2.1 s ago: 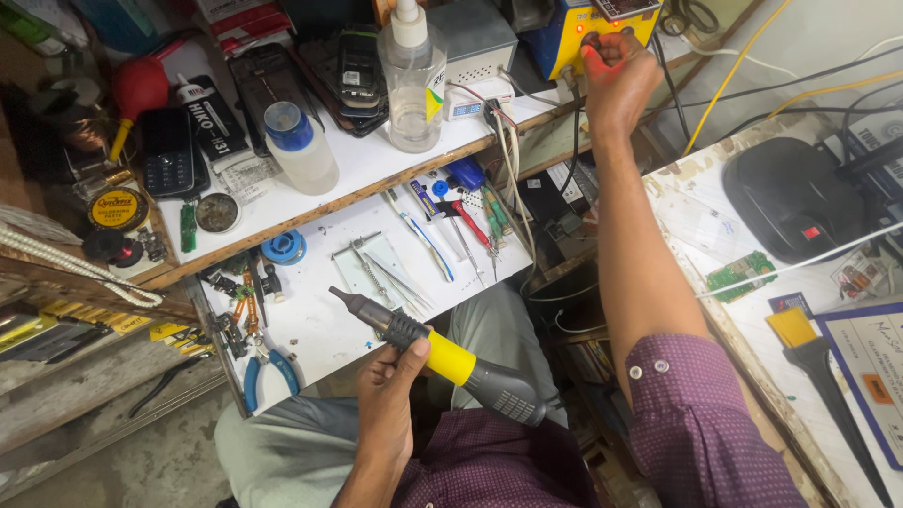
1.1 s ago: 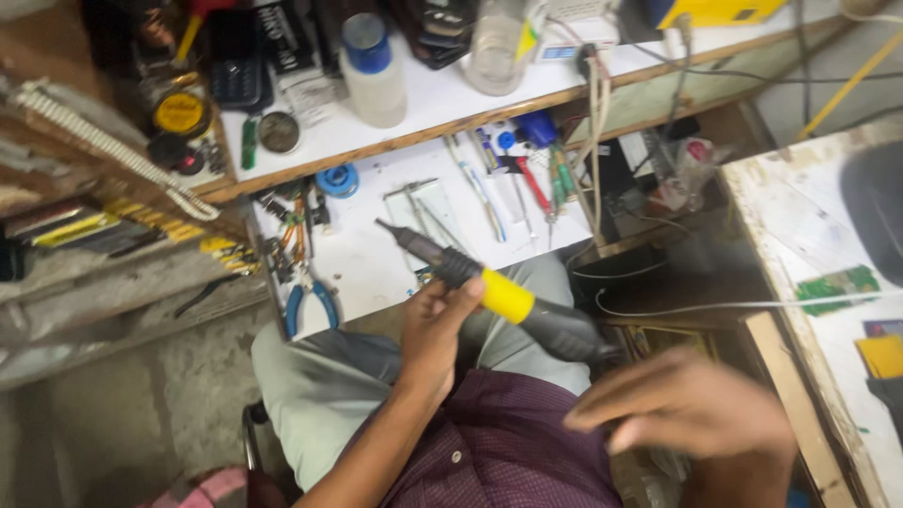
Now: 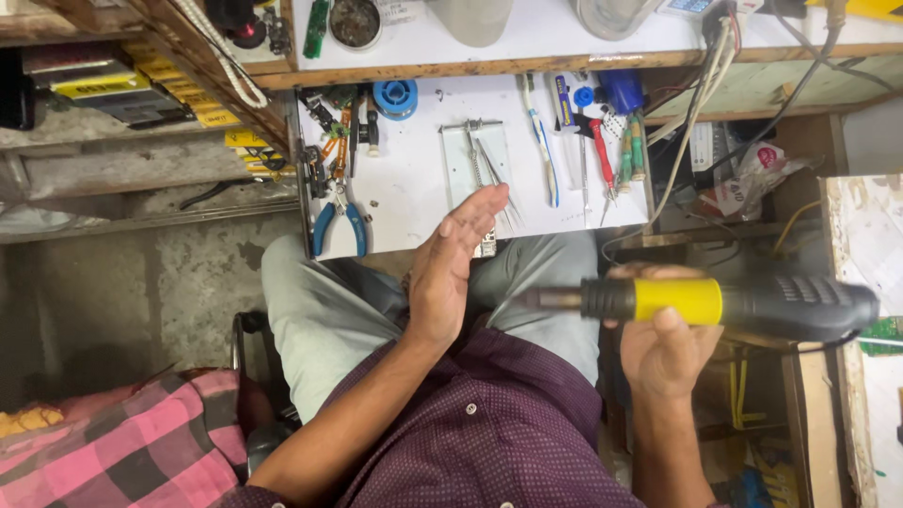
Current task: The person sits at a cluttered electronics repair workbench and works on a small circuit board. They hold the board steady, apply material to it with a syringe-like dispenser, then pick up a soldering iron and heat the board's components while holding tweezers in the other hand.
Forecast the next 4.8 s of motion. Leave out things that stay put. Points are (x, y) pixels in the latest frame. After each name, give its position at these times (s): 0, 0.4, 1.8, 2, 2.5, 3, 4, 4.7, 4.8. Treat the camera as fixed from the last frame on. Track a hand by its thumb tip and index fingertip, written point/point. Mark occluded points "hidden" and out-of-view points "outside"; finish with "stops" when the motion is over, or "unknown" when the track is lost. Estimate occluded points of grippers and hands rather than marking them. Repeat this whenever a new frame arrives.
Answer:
black and yellow hot air gun: (694, 302) (700, 294) (823, 355) (820, 353) (751, 306) (698, 278) (621, 231) (600, 220) (600, 221)
metal tweezers: (490, 169) (490, 169) (534, 176) (529, 162) (436, 286) (412, 317) (402, 288) stops
left hand: (445, 221)/(486, 190) (457, 205)/(511, 179) (505, 161)/(511, 161) (502, 152)/(512, 151) (415, 294)/(415, 277) (396, 292)/(411, 300) (391, 280)/(397, 273) stops
right hand: (666, 307)/(662, 275) (665, 302)/(665, 268) (807, 346)/(828, 319) (801, 345)/(831, 315) (723, 297)/(741, 277) (661, 271)/(689, 253) (569, 236)/(588, 214) (546, 226)/(561, 210) (546, 227)/(561, 212)

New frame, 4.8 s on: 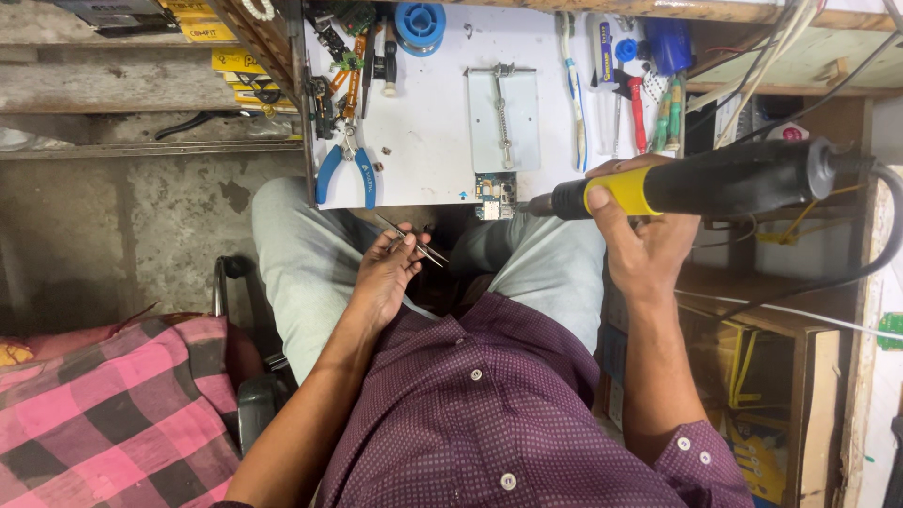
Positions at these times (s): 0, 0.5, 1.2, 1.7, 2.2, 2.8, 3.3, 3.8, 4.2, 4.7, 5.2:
black and yellow hot air gun: (657, 189) (660, 186) (661, 184) (657, 184) (650, 183) (634, 183) (620, 178) (617, 177) (638, 183) (619, 186) (615, 194)
right hand: (596, 192)/(613, 176) (599, 188)/(621, 170) (600, 186)/(615, 171) (597, 187)/(618, 169) (587, 188)/(606, 170) (569, 189)/(589, 170) (556, 183)/(574, 168) (555, 183)/(575, 167) (573, 189)/(599, 164) (557, 195)/(577, 176) (553, 205)/(573, 183)

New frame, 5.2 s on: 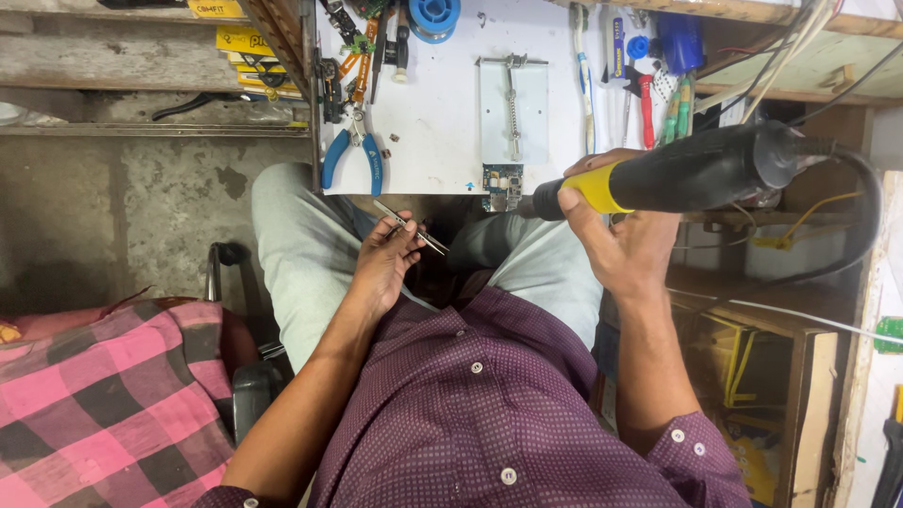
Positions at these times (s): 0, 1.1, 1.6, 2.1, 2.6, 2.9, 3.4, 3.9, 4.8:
black and yellow hot air gun: (629, 183) (665, 190) (662, 227) (673, 251) (651, 269) (649, 274) (619, 260) (613, 251) (623, 254)
metal tweezers: (412, 229) (412, 230) (415, 251) (422, 265) (422, 278) (418, 281) (413, 277) stops
left hand: (411, 222)/(410, 214) (412, 224)/(411, 216) (415, 246)/(413, 236) (424, 259)/(420, 252) (427, 275)/(422, 265) (423, 281)/(420, 269) (418, 275)/(415, 261) stops
right hand: (566, 192)/(587, 171) (603, 190)/(629, 175) (602, 227)/(624, 218) (615, 252)/(635, 242) (596, 270)/(614, 262) (594, 271)/(614, 260) (568, 259)/(583, 250) (559, 249)/(574, 239) (570, 249)/(587, 241)

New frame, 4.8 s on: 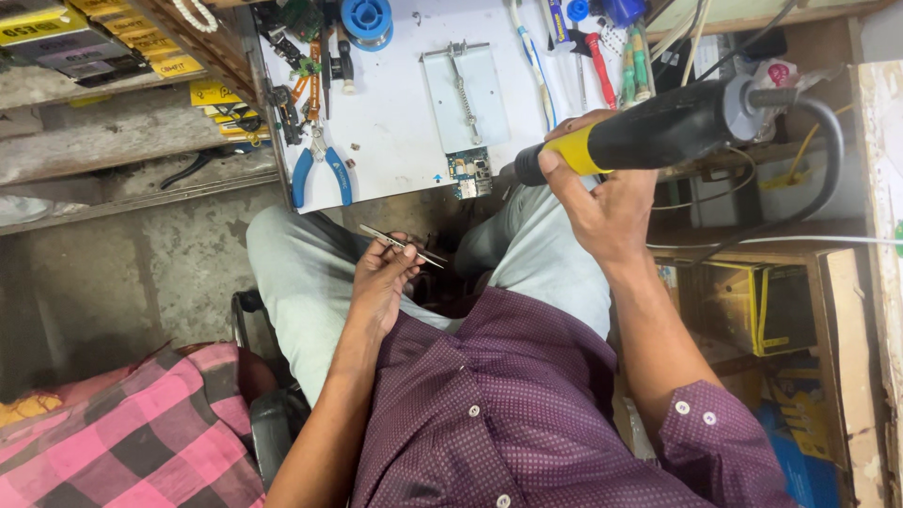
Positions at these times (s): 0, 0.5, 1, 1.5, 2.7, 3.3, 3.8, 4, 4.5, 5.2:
black and yellow hot air gun: (605, 144) (603, 137) (606, 132) (602, 127) (586, 124) (586, 119) (585, 116) (585, 116) (599, 123) (596, 135)
right hand: (544, 155)/(561, 139) (544, 155)/(562, 133) (544, 148)/(564, 131) (541, 144)/(557, 127) (526, 142)/(543, 128) (527, 139)/(543, 125) (524, 135)/(539, 120) (523, 136)/(540, 118) (536, 140)/(553, 123) (535, 151)/(552, 133)

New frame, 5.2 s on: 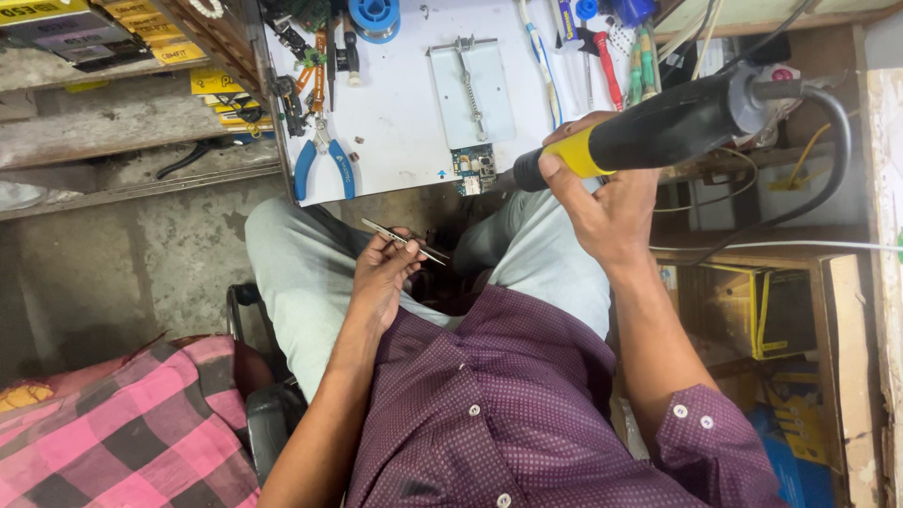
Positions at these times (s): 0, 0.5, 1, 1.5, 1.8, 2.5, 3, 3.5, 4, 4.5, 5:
black and yellow hot air gun: (607, 144) (598, 145) (603, 144) (601, 144) (603, 138) (604, 126) (602, 125) (588, 125) (589, 126) (605, 127) (619, 130)
right hand: (545, 158)/(563, 141) (539, 162)/(557, 145) (543, 160)/(564, 139) (543, 157)/(559, 145) (546, 153)/(560, 141) (544, 140)/(559, 129) (544, 140)/(559, 130) (526, 143)/(542, 133) (532, 140)/(545, 133) (544, 141)/(559, 132) (554, 142)/(570, 129)

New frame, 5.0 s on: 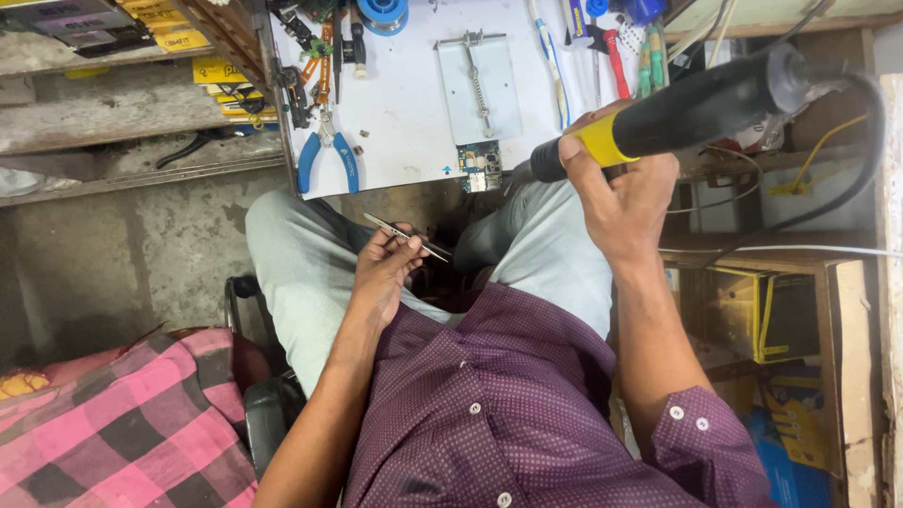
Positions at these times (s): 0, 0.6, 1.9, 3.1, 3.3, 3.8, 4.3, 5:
black and yellow hot air gun: (631, 133) (628, 131) (619, 118) (620, 118) (618, 118) (616, 120) (621, 119) (623, 122)

